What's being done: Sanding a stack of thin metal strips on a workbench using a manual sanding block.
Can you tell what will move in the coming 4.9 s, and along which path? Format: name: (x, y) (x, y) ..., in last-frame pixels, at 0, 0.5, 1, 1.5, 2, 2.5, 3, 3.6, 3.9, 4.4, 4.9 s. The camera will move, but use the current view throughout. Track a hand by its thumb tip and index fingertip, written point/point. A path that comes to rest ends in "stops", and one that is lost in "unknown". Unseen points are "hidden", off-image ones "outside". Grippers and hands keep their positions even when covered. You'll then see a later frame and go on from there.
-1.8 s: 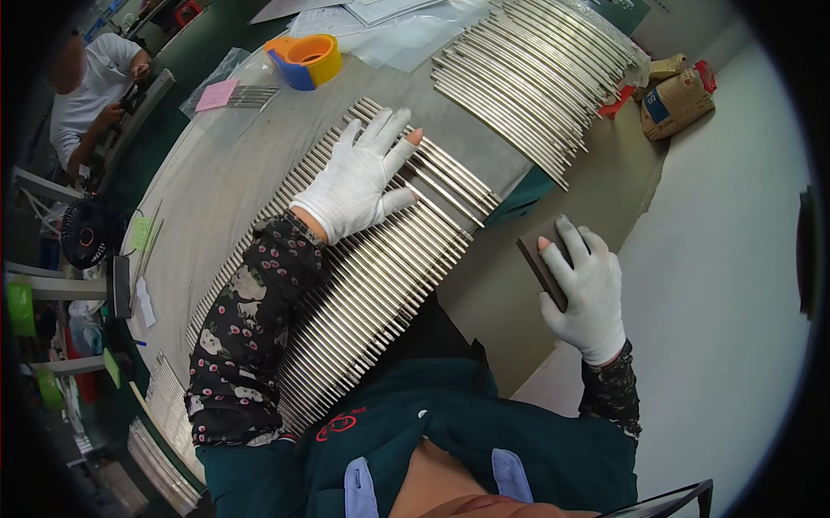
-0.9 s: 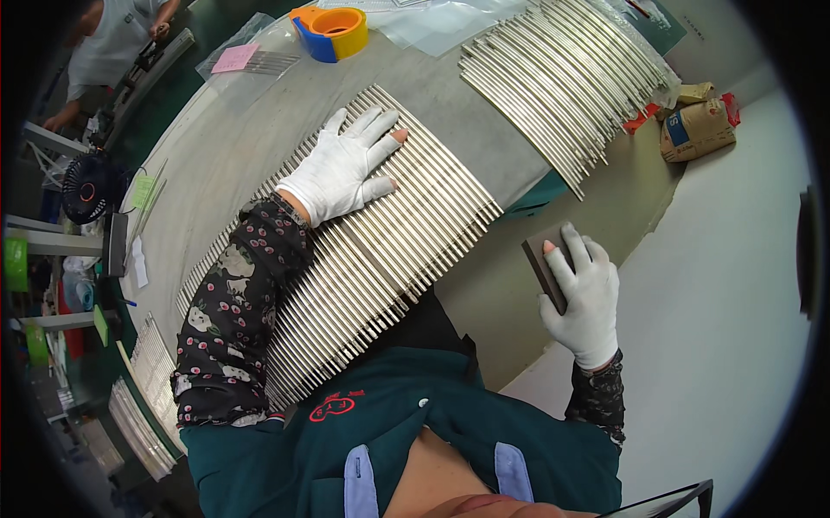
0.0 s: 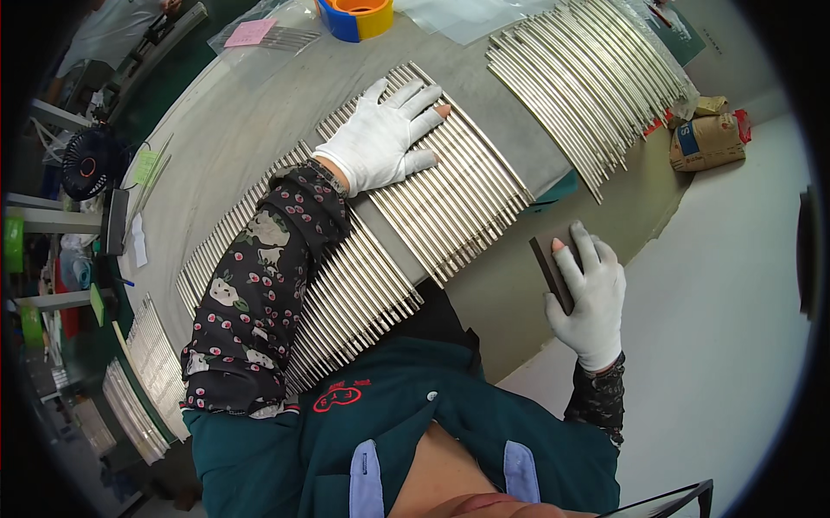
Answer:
dark sanding block: (558, 268) (523, 251) (494, 215) (489, 205) (510, 251) (473, 209) (525, 268) (565, 235) (553, 239) (526, 222) (517, 215)
right hand: (556, 297)/(557, 244) (524, 286)/(518, 230) (499, 253)/(481, 202) (501, 252)/(483, 201) (518, 291)/(501, 237) (489, 254)/(466, 203) (532, 300)/(516, 247) (559, 267)/(563, 211) (553, 272)/(552, 217) (528, 259)/(521, 203) (519, 247)/(502, 198)

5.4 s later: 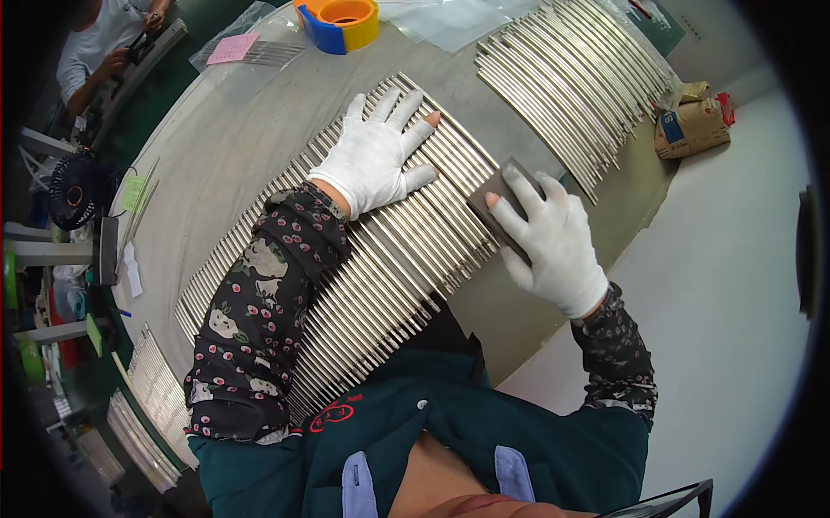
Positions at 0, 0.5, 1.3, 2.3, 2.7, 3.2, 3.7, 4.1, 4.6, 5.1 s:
dark sanding block: (504, 207) (562, 259) (559, 248) (504, 198) (543, 258) (516, 230) (495, 207) (532, 249) (511, 244) (497, 226)
right hand: (514, 243)/(495, 196) (569, 291)/(557, 240) (565, 284)/(557, 232) (517, 238)/(497, 187) (552, 295)/(541, 243) (523, 267)/(506, 214) (510, 249)/(493, 200) (537, 280)/(520, 230) (519, 282)/(502, 227) (506, 265)/(486, 215)

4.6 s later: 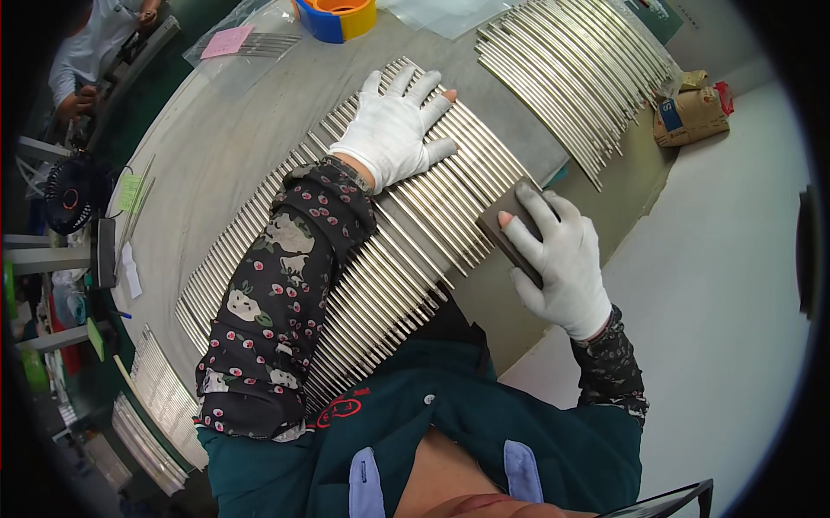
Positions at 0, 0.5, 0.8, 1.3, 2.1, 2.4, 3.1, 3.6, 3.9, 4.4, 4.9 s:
dark sanding block: (514, 229) (499, 212) (514, 228) (500, 222) (498, 251) (468, 220) (506, 226) (501, 219) (496, 219) (496, 215) (451, 227)
batch of shiny metal rods: (440, 168) (436, 167) (437, 167) (431, 174) (433, 174) (434, 170) (421, 166) stops
single shiny metal rod: hidden hidden hidden hidden hidden hidden (403, 191) (407, 186) (402, 182) (403, 165) (390, 168)
left hand: (452, 145)/(447, 92) (451, 144)/(445, 91) (450, 144)/(446, 91) (443, 152)/(439, 97) (449, 145)/(442, 93) (453, 145)/(446, 94) (350, 120)/(327, 107) (351, 119)/(335, 110) (348, 117)/(329, 111) (348, 96)/(333, 82) (355, 119)/(359, 125)
right hand: (522, 268)/(504, 213) (509, 251)/(487, 201) (528, 272)/(507, 221) (511, 263)/(489, 213) (509, 296)/(486, 243) (479, 265)/(460, 212) (495, 269)/(497, 214) (489, 263)/(487, 207) (487, 259)/(485, 209) (479, 254)/(482, 208) (452, 267)/(450, 212)

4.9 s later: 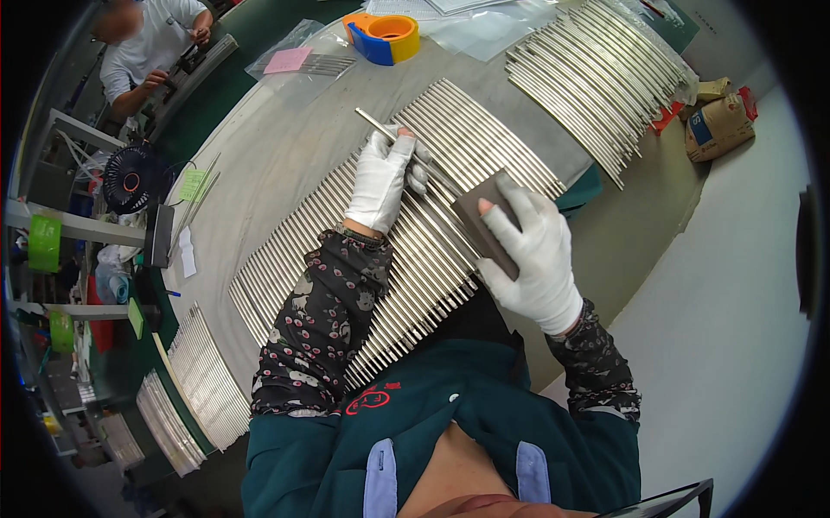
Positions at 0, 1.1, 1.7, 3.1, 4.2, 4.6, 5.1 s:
dark sanding block: (490, 220) (464, 213) (505, 185) (528, 196) (514, 225) (505, 167) (511, 167)
right hand: (491, 258)/(489, 204) (486, 234)/(471, 188) (501, 219)/(495, 172) (512, 241)/(501, 195) (520, 267)/(504, 222) (489, 211)/(477, 166) (496, 209)/(483, 164)

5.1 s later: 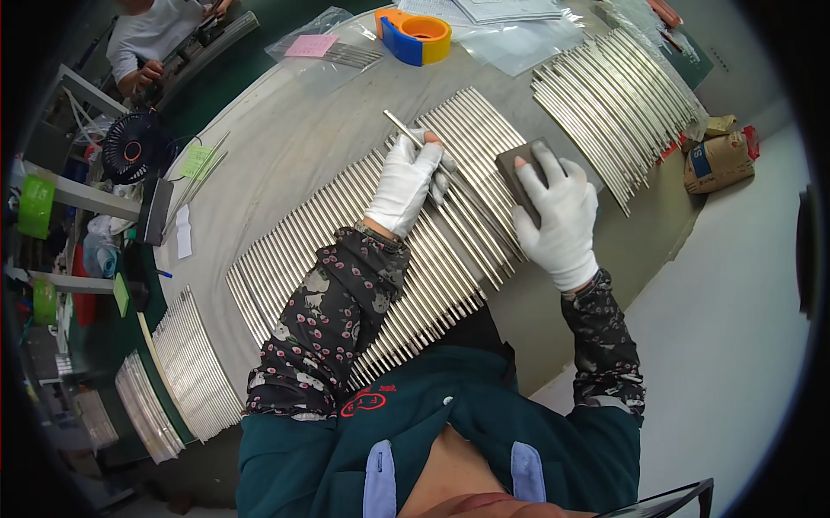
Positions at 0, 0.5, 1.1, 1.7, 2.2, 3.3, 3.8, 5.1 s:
dark sanding block: (529, 184) (532, 185) (479, 199) (613, 244) (589, 256) (550, 251) (536, 233) (547, 227)
batch of shiny metal rods: (479, 175) (479, 175) (479, 175) (479, 175) (499, 188) (485, 187) (485, 185) (483, 176)
left hand: (434, 140)/(434, 139) (432, 141)/(434, 140) (433, 139)/(432, 138) (441, 167)/(433, 120) (478, 191)/(478, 142) (457, 212)/(464, 158) (463, 218)/(468, 159) (424, 130)/(412, 117)
right hand: (508, 223)/(503, 178) (517, 217)/(513, 174) (493, 231)/(482, 182) (600, 266)/(619, 220) (581, 285)/(592, 238) (546, 287)/(542, 237) (537, 264)/(526, 220) (536, 269)/(535, 219)

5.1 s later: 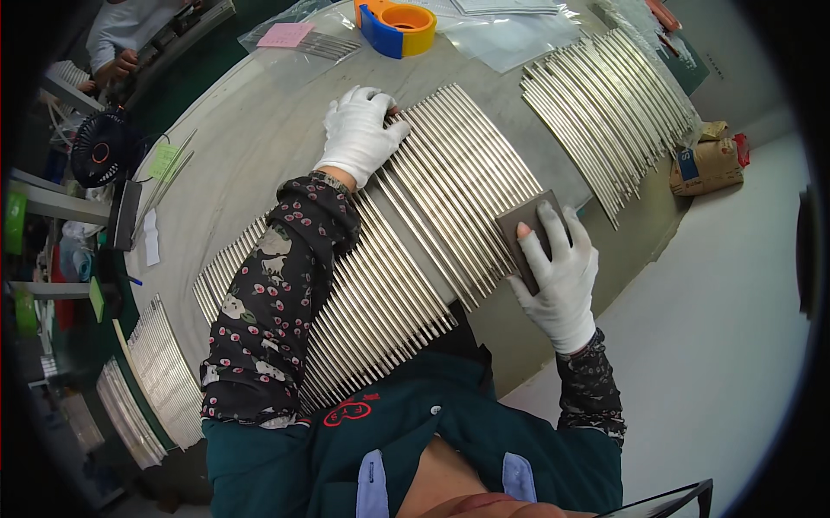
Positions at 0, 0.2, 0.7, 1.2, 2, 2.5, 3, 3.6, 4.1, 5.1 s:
dark sanding block: (530, 237) (528, 234) (523, 236) (524, 224) (469, 222) (469, 230) (490, 220) (585, 232) (593, 256) (564, 213)
single shiny metal rod: (453, 192) (452, 190) (453, 183) (447, 178) (440, 180) (441, 182) (440, 179) (447, 186) hidden hidden
left hand: (402, 127)/(390, 112) (404, 127)/(391, 114) (400, 109)/(384, 100) (404, 115)/(403, 114) (402, 118)/(402, 116) (403, 118)/(403, 115) (401, 118)/(401, 115) (415, 125)/(395, 113) (451, 201)/(455, 146) (426, 118)/(419, 97)
right hand: (516, 280)/(518, 230) (514, 275)/(517, 225) (511, 269)/(511, 228) (500, 267)/(510, 214) (488, 245)/(484, 196) (487, 252)/(484, 203) (486, 261)/(478, 215) (566, 258)/(593, 209) (574, 281)/(599, 233) (543, 258)/(557, 200)

